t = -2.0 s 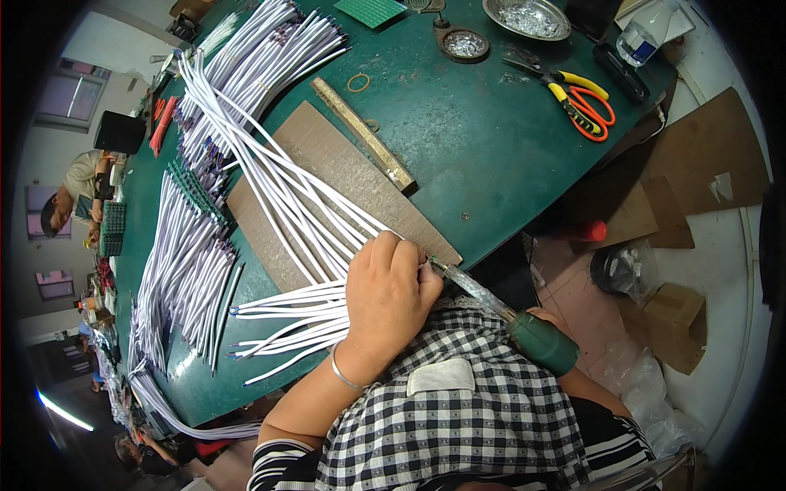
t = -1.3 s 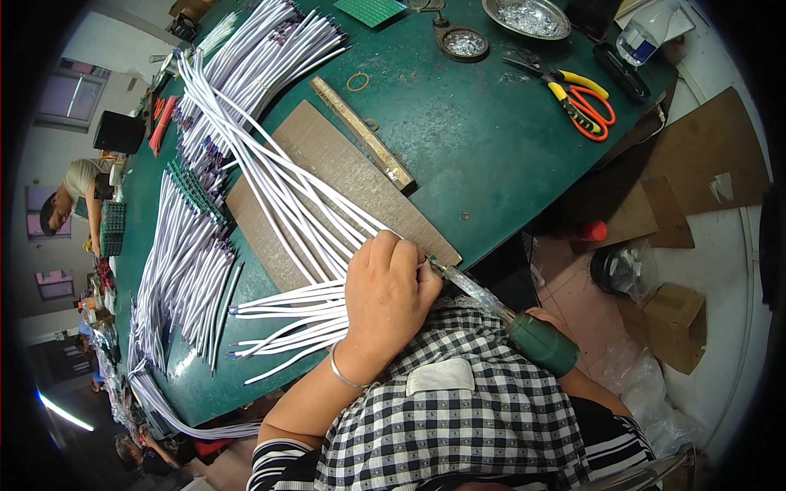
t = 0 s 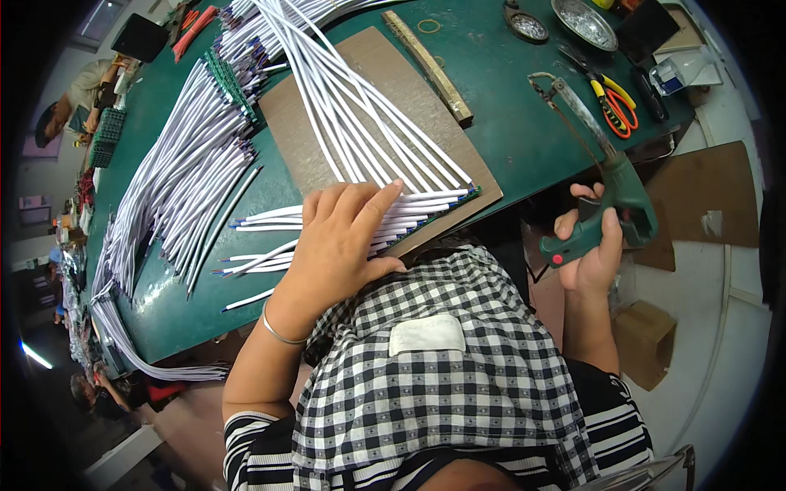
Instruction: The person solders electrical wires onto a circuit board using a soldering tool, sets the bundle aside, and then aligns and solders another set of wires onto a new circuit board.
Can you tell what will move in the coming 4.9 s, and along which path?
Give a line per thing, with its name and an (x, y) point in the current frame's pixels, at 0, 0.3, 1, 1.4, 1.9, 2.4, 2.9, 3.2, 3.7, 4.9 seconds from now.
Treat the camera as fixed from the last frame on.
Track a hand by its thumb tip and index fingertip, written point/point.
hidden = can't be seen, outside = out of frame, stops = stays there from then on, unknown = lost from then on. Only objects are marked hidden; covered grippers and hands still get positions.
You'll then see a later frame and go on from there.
green soldering gun: (618, 196) (602, 190) (612, 197) (655, 235) (662, 257) (554, 131) (570, 133) (575, 137) (569, 263) (540, 310)
circuit board strip with attached white wires: (399, 190) (388, 197) (348, 238) (272, 233) (362, 224) (355, 190) (368, 216) stops
single white wire: hidden hidden hidden hidden hidden (208, 242) (205, 259) (207, 255) (270, 291) (266, 291)
left hand: (400, 265)/(397, 181) (398, 268)/(399, 201) (247, 297)/(251, 267) (226, 134)/(242, 119) (425, 185)/(462, 137) (448, 242)/(465, 189) (250, 188)/(244, 172) (258, 192)/(258, 180) (358, 287)/(351, 279) (340, 278)/(335, 274)
right hand: (610, 213)/(596, 182) (591, 206)/(575, 178) (605, 212)/(589, 187) (650, 241)/(641, 215) (655, 267)/(648, 232) (563, 149)/(531, 124) (576, 157)/(544, 130) (581, 162)/(548, 133) (550, 301)/(523, 240) (503, 334)/(510, 297)

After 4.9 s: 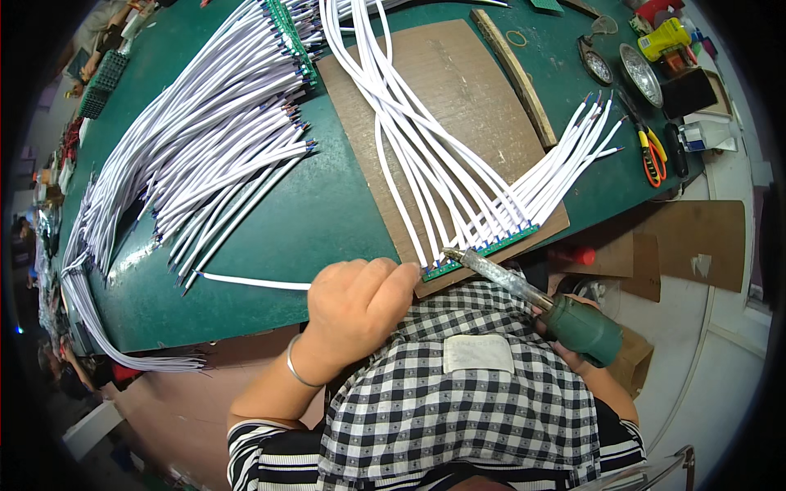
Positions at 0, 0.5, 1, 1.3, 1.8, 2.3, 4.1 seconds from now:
green soldering gun: (572, 323) (571, 329) (569, 335) (569, 335) (565, 332) (560, 334) (577, 330)
single white wire: (298, 286) (310, 291) (314, 298) (315, 297) (315, 299) (318, 297) (323, 297)
left hand: (398, 279)/(400, 275) (413, 289)/(421, 276) (414, 288)/(412, 281) (418, 289)/(419, 280) (413, 285)/(409, 283) (417, 283)/(412, 282) (420, 281)/(419, 279)

